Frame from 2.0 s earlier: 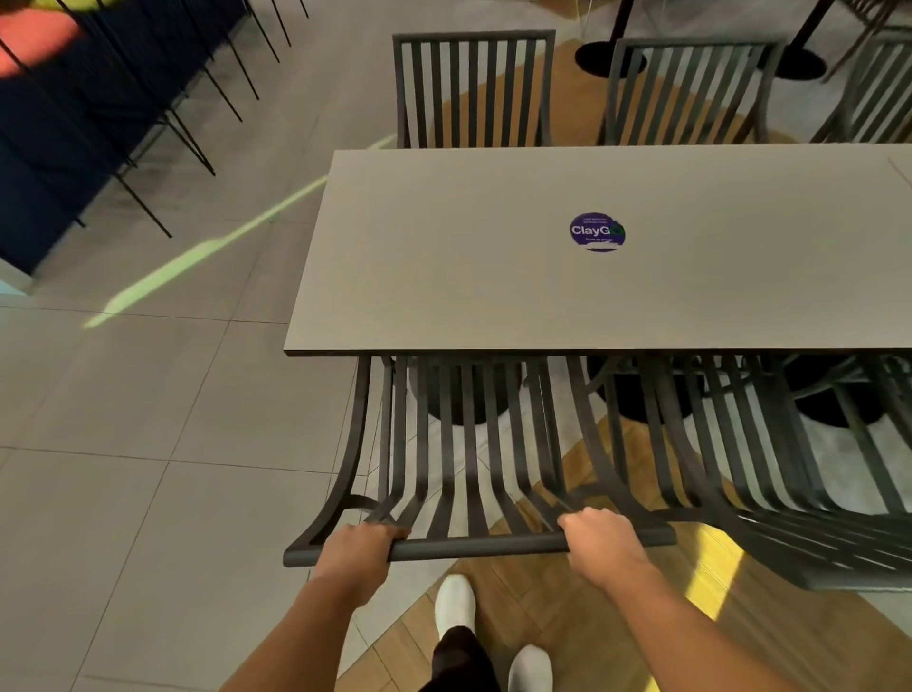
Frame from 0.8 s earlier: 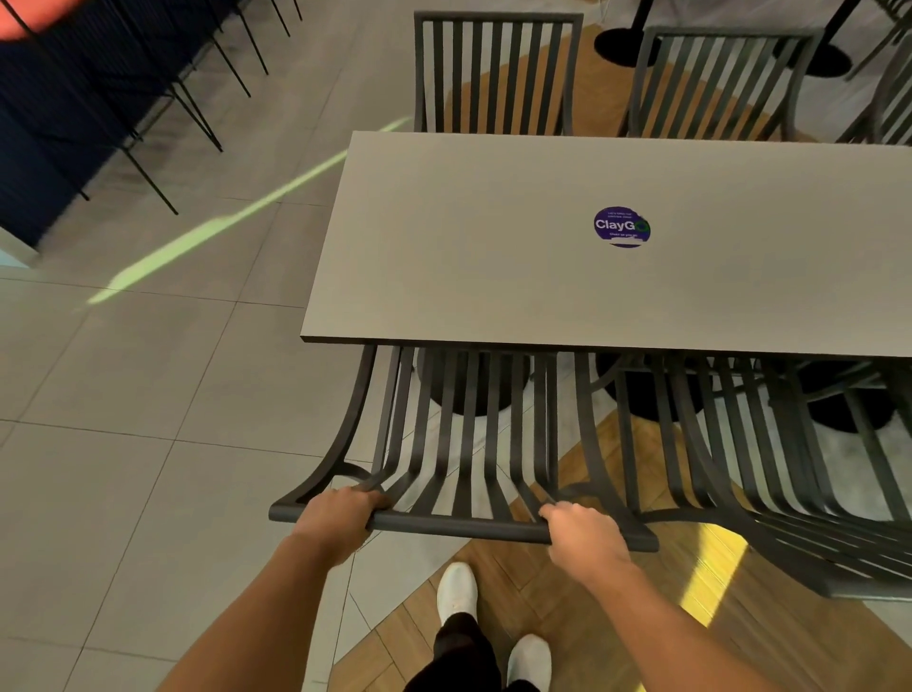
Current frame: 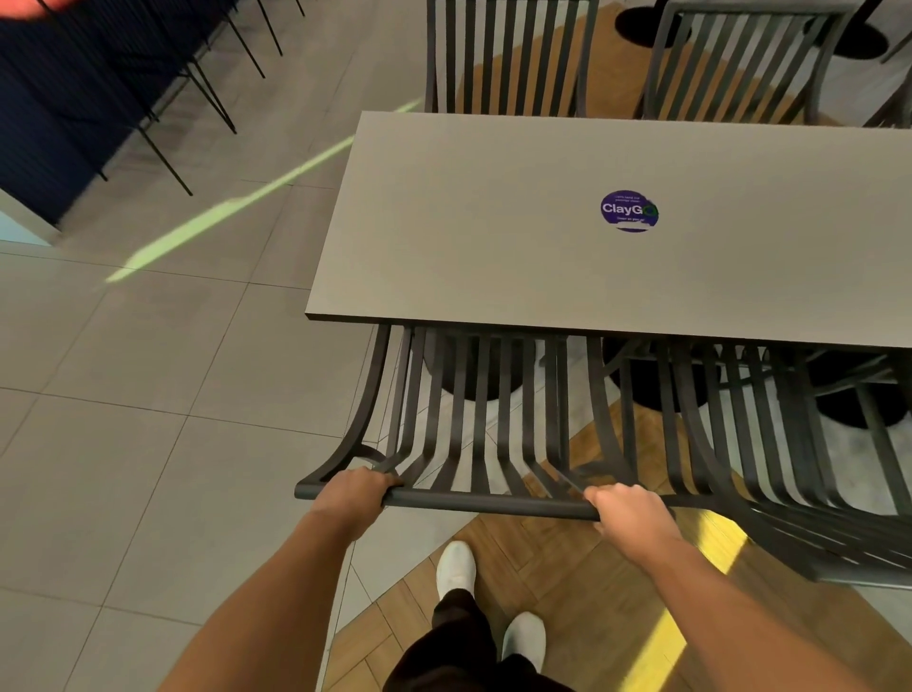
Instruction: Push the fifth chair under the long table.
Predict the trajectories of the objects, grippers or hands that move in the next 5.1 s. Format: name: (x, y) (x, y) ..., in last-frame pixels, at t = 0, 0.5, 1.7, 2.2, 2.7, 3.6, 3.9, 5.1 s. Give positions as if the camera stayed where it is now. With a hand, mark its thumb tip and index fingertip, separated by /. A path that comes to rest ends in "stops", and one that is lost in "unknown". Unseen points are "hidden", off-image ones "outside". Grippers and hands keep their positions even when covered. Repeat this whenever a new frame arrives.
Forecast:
dark slatted armchair: (784, 449) (784, 449) (784, 449) (784, 449) (810, 460) (785, 462) (792, 454) (806, 451)
left hand: (381, 487)/(402, 471) (363, 487)/(391, 469) (491, 461)/(478, 464) (711, 515)/(687, 521) outside/(857, 544) (851, 576)/(843, 570) (854, 550)/(845, 548) (855, 523)/(844, 517)
right hand: (598, 510)/(588, 499) (593, 515)/(576, 500) (629, 460)/(630, 467) (885, 538)/(879, 541) outside outside outside outside

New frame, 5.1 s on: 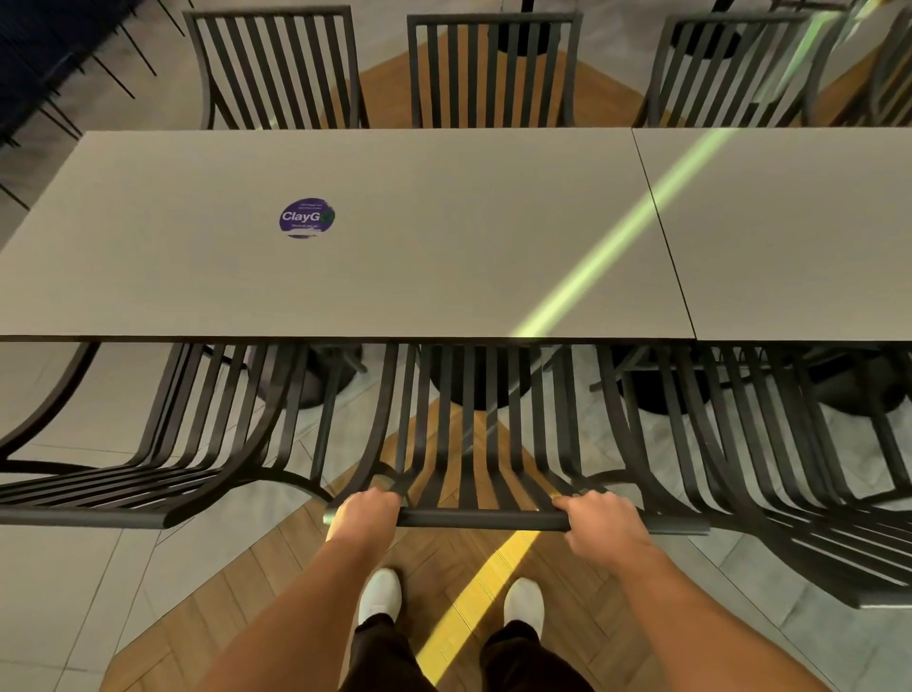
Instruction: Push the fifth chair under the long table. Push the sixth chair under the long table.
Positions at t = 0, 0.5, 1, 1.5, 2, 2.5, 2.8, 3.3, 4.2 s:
left hand: (395, 511)/(398, 506) (404, 515)/(407, 510) (389, 517)/(394, 510) (381, 513)/(387, 509) (394, 522)/(392, 513) (510, 480)/(491, 486) (571, 454)/(559, 461) (729, 462)/(702, 467) outside/(893, 533)
right hand: (564, 518)/(550, 493) (578, 524)/(561, 492) (566, 521)/(555, 505) (570, 522)/(552, 502) (553, 532)/(552, 504) (625, 478)/(626, 490) (703, 483)/(704, 494) (886, 515)/(879, 524) outside

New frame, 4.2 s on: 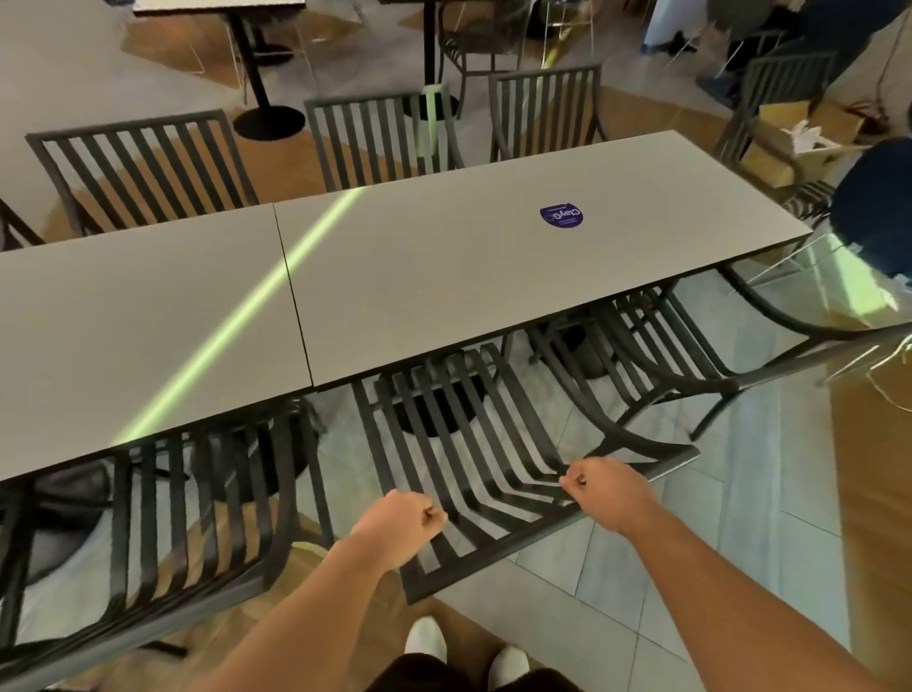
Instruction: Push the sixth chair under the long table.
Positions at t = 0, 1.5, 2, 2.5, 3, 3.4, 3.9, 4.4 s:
dark slatted armchair: (484, 457) (488, 443) (487, 433) stops
left hand: (444, 508)/(432, 519) (473, 532)/(479, 503) (483, 510)/(484, 479) (480, 509)/(482, 475) (468, 506)/(472, 476) (465, 513)/(471, 482) (499, 504)/(482, 479) (579, 427)/(570, 427)
right hand: (564, 474)/(571, 481) (593, 501)/(588, 473) (587, 465)/(590, 447) (584, 463)/(585, 449) (575, 468)/(575, 454) (571, 468)/(573, 453) (576, 461)/(576, 449) (657, 384)/(653, 395)

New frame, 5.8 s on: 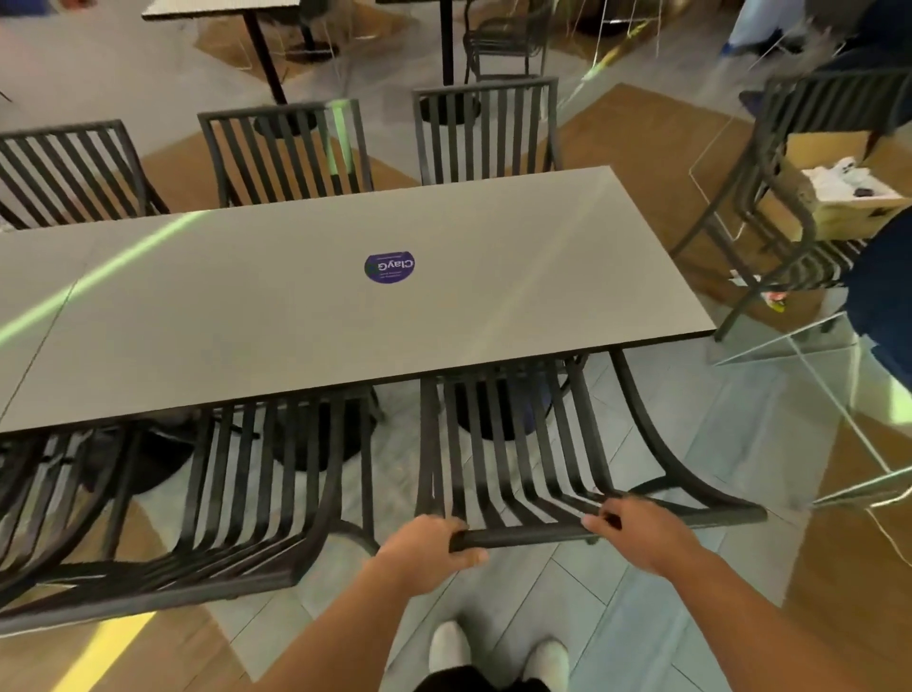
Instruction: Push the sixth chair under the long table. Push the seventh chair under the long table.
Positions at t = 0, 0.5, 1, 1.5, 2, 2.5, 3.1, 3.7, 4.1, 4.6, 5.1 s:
dark slatted armchair: (527, 457) (530, 462) (540, 460) (551, 454) (555, 451) (559, 449) (552, 453) (557, 449) (570, 454) stops
left hand: (489, 551)/(468, 533) (456, 540)/(464, 530) (474, 530)/(481, 527) (496, 537)/(504, 531) (512, 539)/(512, 530) (519, 538)/(521, 531) (500, 538)/(505, 523) (522, 541)/(517, 531) (578, 483)/(563, 486) (642, 406)/(630, 415) (781, 364)/(766, 382)
right hand: (581, 518)/(601, 528) (592, 540)/(606, 523) (615, 524)/(620, 515) (642, 516)/(639, 511) (650, 512)/(646, 506) (655, 510)/(650, 502) (636, 516)/(633, 506) (638, 532)/(640, 514) (667, 467)/(667, 470) (731, 412)/(728, 419) (859, 373)/(857, 381)

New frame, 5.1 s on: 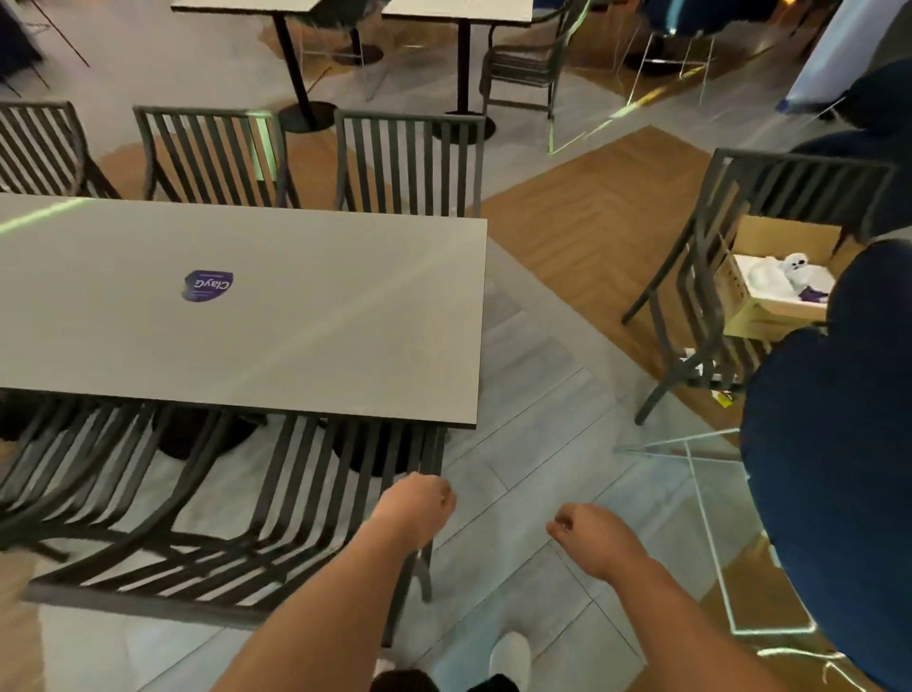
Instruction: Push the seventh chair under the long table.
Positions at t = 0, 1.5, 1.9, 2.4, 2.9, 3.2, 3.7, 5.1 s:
left hand: (451, 489)/(442, 504) (505, 226)/(503, 243) (515, 172)/(512, 188) (470, 124)/(470, 138) (461, 87)/(462, 99) (460, 83)/(464, 96) (417, 75)/(428, 81) (439, 94)/(441, 101)
right hand: (550, 522)/(563, 528) (567, 223)/(573, 232) (564, 165)/(569, 174) (515, 108)/(519, 117) (494, 79)/(497, 87) (485, 68)/(489, 74) (428, 64)/(431, 73) (388, 88)/(385, 98)

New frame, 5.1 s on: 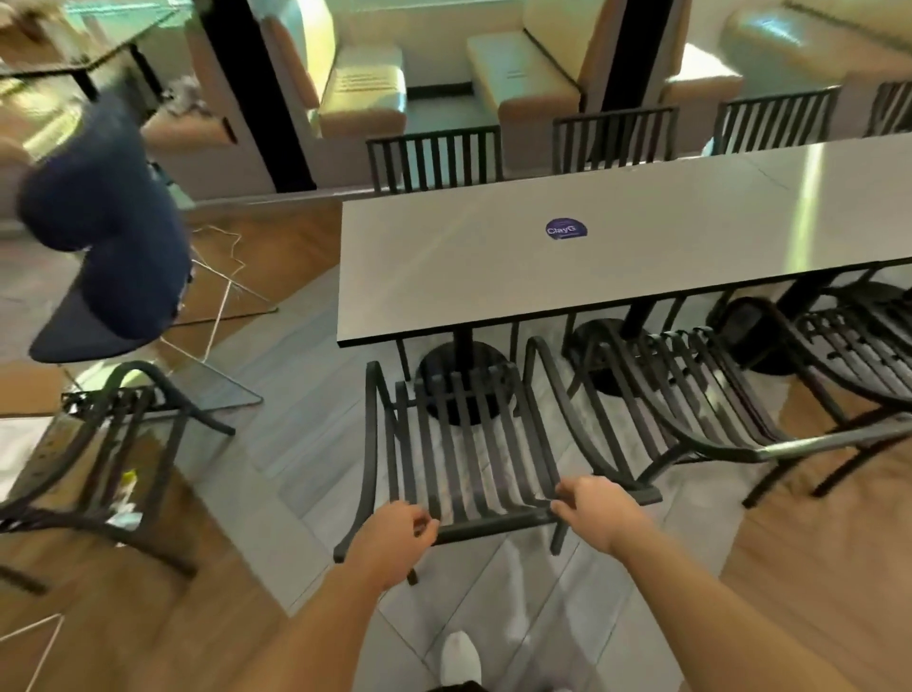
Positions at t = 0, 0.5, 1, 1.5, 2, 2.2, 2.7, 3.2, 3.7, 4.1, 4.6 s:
dark slatted armchair: (470, 457) (472, 465) (473, 459) (467, 427) (470, 403) (474, 396) (494, 392) (495, 384) (493, 381) (513, 368) (536, 368)
left hand: (438, 518)/(435, 527) (422, 547)/(420, 527) (390, 533)/(416, 506) (386, 488)/(409, 464) (397, 463)/(413, 438) (401, 457)/(419, 433) (438, 460)/(447, 436) (435, 449)/(450, 429) (430, 453)/(445, 433) (490, 440)/(491, 423) (659, 402)/(650, 408)
right hand: (555, 501)/(559, 498) (533, 526)/(544, 507) (563, 506)/(555, 486) (549, 471)/(547, 465) (545, 445)/(544, 443) (551, 436)/(550, 436) (584, 430)/(578, 429) (581, 425)/(578, 423) (568, 426)/(566, 421) (602, 406)/(602, 400) (743, 397)/(747, 410)

